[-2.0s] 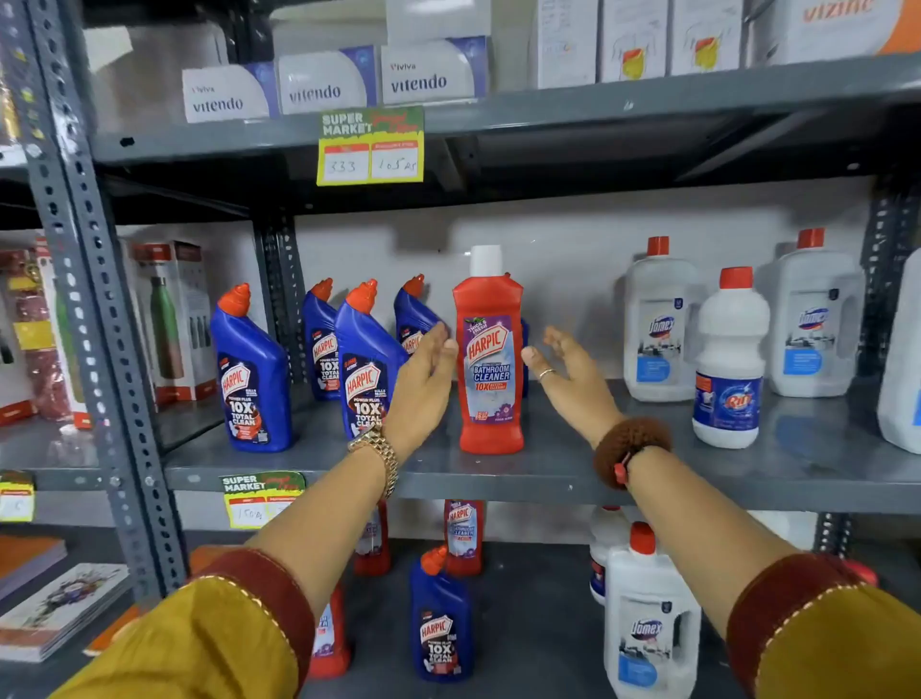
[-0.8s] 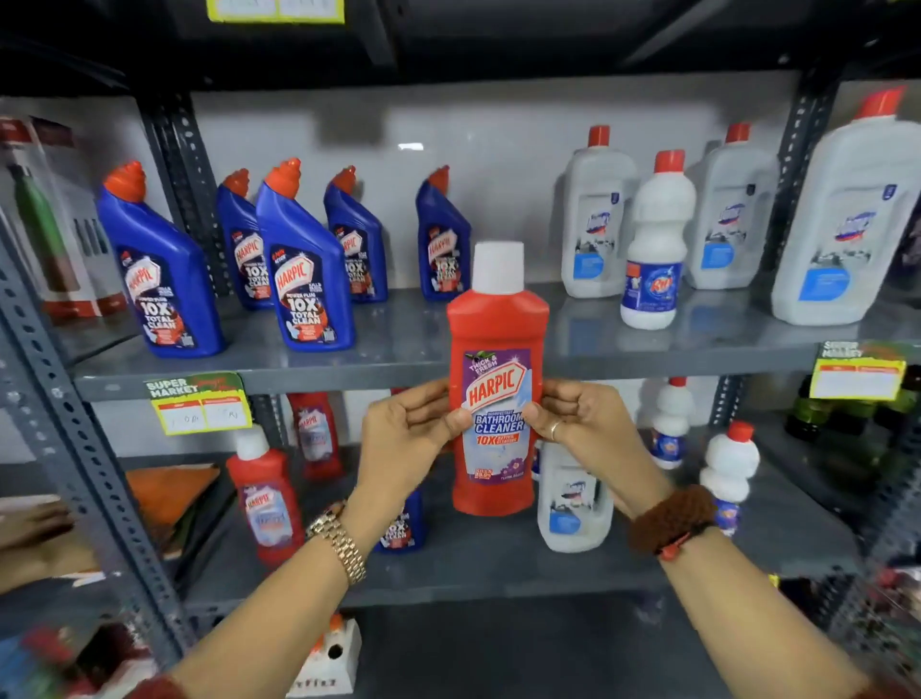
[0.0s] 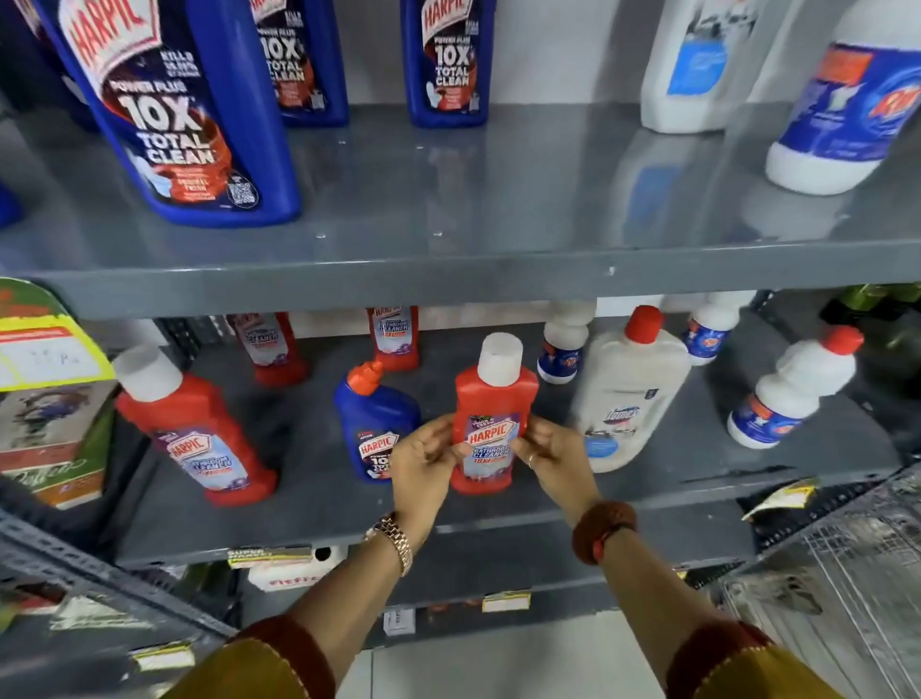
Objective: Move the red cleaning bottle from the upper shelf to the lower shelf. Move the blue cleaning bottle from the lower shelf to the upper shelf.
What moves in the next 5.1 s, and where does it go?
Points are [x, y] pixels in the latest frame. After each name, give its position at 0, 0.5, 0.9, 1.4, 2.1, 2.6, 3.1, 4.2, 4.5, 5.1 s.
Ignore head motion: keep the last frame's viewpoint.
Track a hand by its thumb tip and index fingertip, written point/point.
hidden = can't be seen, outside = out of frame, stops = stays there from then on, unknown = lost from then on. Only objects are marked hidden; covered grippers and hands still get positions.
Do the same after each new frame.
blue Harpic toilet cleaner bottle: [376, 425] [376, 425] [376, 425] [379, 427] [397, 497] [506, 401] outside [500, 16] [504, 10] [497, 20]
left hand: [468, 446]/[464, 415] [467, 436]/[457, 411] [367, 509]/[365, 489] [351, 463]/[349, 433] [371, 530]/[373, 494] [422, 455]/[433, 390] [455, 40]/outside outside [28, 57]/outside [183, 168]/[146, 128]
right hand: [511, 443]/[505, 419] [508, 432]/[503, 409] [489, 513]/[476, 500] [409, 466]/[411, 425] [421, 525]/[420, 483] [540, 436]/[530, 383] [609, 17]/outside [534, 104]/[541, 67] [517, 143]/[531, 94] [502, 174]/[518, 122]

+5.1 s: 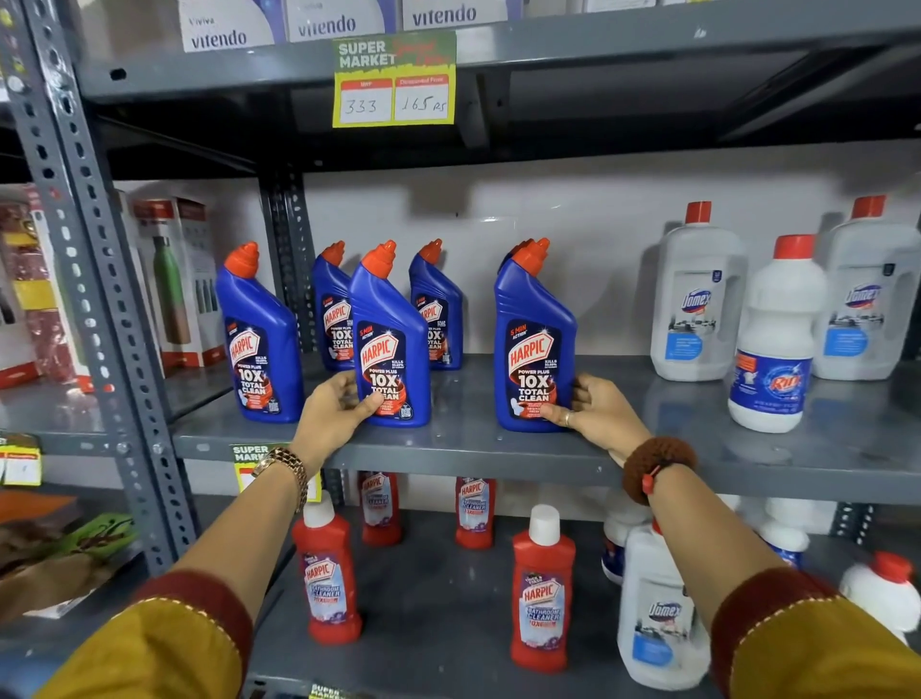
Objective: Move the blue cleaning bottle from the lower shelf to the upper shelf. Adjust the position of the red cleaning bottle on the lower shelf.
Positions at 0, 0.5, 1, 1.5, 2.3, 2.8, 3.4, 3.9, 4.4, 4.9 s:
red Harpic bathroom cleaner bottle: [541, 595] [541, 595] [541, 595] [541, 595] [515, 581] [462, 574] [454, 572] [465, 578] stops
left hand: [383, 400]/[370, 381] [383, 400]/[370, 381] [415, 554]/[421, 534] [477, 647]/[480, 624] [510, 633]/[502, 608] [457, 629]/[453, 606] [423, 645]/[419, 618] [326, 648]/[300, 622] [358, 665]/[353, 668] [630, 652]/[608, 613]
right hand: [535, 411]/[549, 383] [536, 410]/[552, 382] [607, 492]/[608, 496] [564, 586]/[573, 545] [521, 563]/[539, 531] [470, 554]/[484, 526] [471, 578]/[489, 546] [464, 649]/[480, 612] [543, 665]/[545, 642] [727, 638]/[742, 617]

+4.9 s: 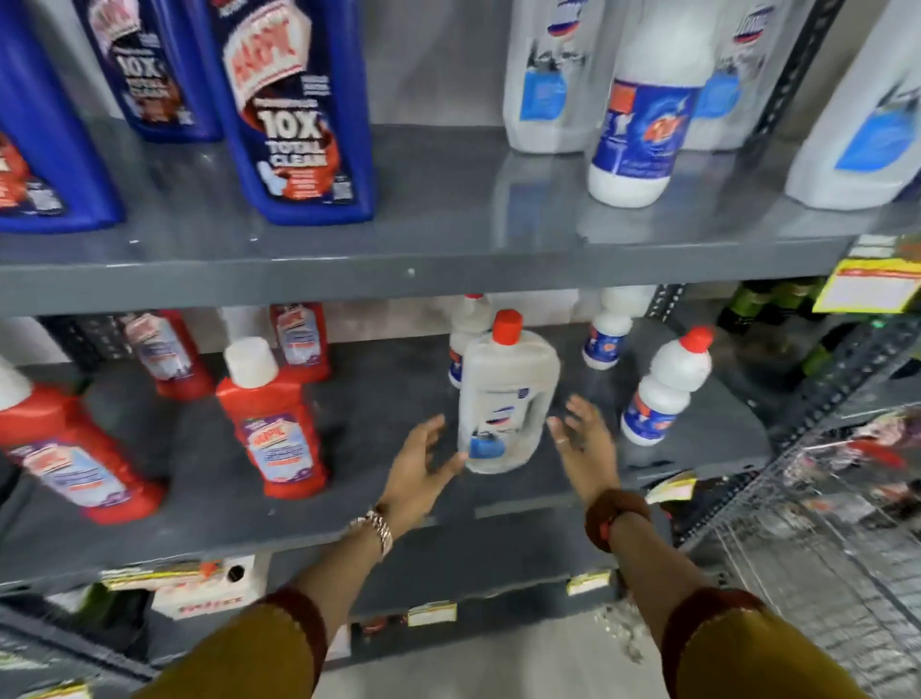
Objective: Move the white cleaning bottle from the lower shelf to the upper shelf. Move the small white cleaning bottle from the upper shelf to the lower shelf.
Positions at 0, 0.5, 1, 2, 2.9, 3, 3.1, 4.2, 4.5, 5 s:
large white Domex bottle: [505, 398] [509, 413] [599, 381] [500, 46] [485, 70] stops
small white Rin bottle: [652, 89] [652, 89] [652, 89] [652, 89] [664, 57] [676, 55] [702, 43] [527, 413] [513, 404] [498, 402]
left hand: [466, 458]/[448, 426] [517, 442]/[484, 413] [653, 449]/[592, 379] [509, 12]/outside [519, 240]/[446, 157] [516, 252]/[451, 168] [511, 262]/[462, 178] [477, 279]/[449, 216] stops
right hand: [555, 425]/[570, 404] [548, 426]/[542, 418] [675, 394]/[677, 359] outside [627, 137]/[654, 114] [639, 139]/[667, 121] [657, 151]/[691, 125] [501, 459]/[517, 417] [489, 449]/[507, 410] [482, 460]/[495, 416]

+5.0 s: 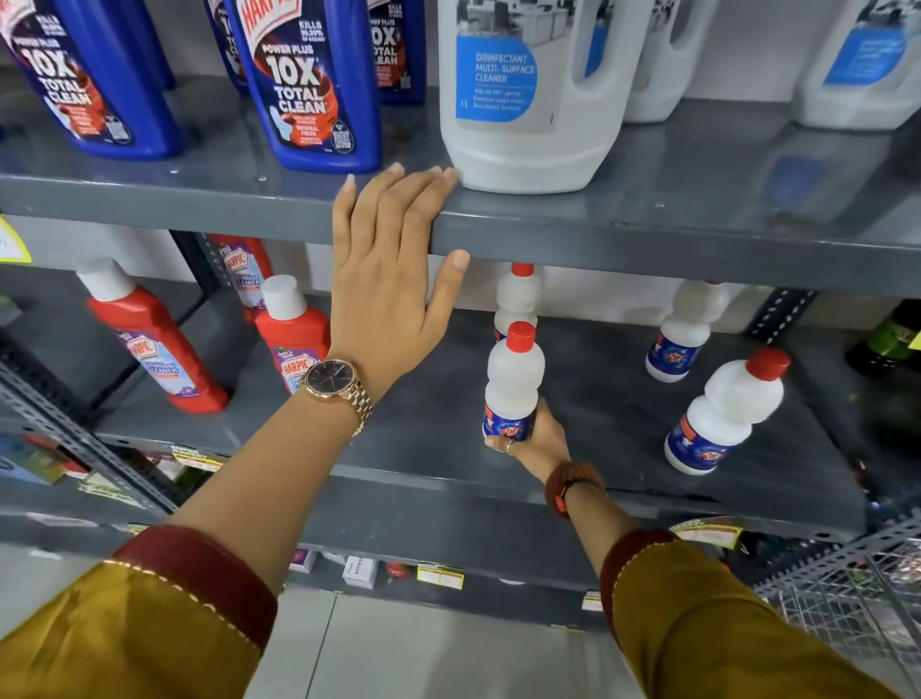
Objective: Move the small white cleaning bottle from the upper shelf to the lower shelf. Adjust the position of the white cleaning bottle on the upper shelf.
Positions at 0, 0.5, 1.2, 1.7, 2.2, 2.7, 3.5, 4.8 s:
large white Domex bottle: [535, 50] [535, 50] [535, 50] [535, 50] outside outside outside outside
left hand: [454, 238]/[433, 167] [454, 239]/[435, 170] [454, 241]/[435, 173] [455, 243]/[438, 171] [476, 83]/[480, 62] [537, 122]/[526, 82] [664, 119]/[632, 88] [644, 123]/[612, 89]
right hand: [486, 440]/[515, 400] [493, 446]/[517, 409] [536, 470]/[538, 421] [622, 351]/[611, 331] [612, 88]/[636, 34] [649, 98]/[648, 67] [792, 79]/[780, 59] [771, 92]/[770, 67]

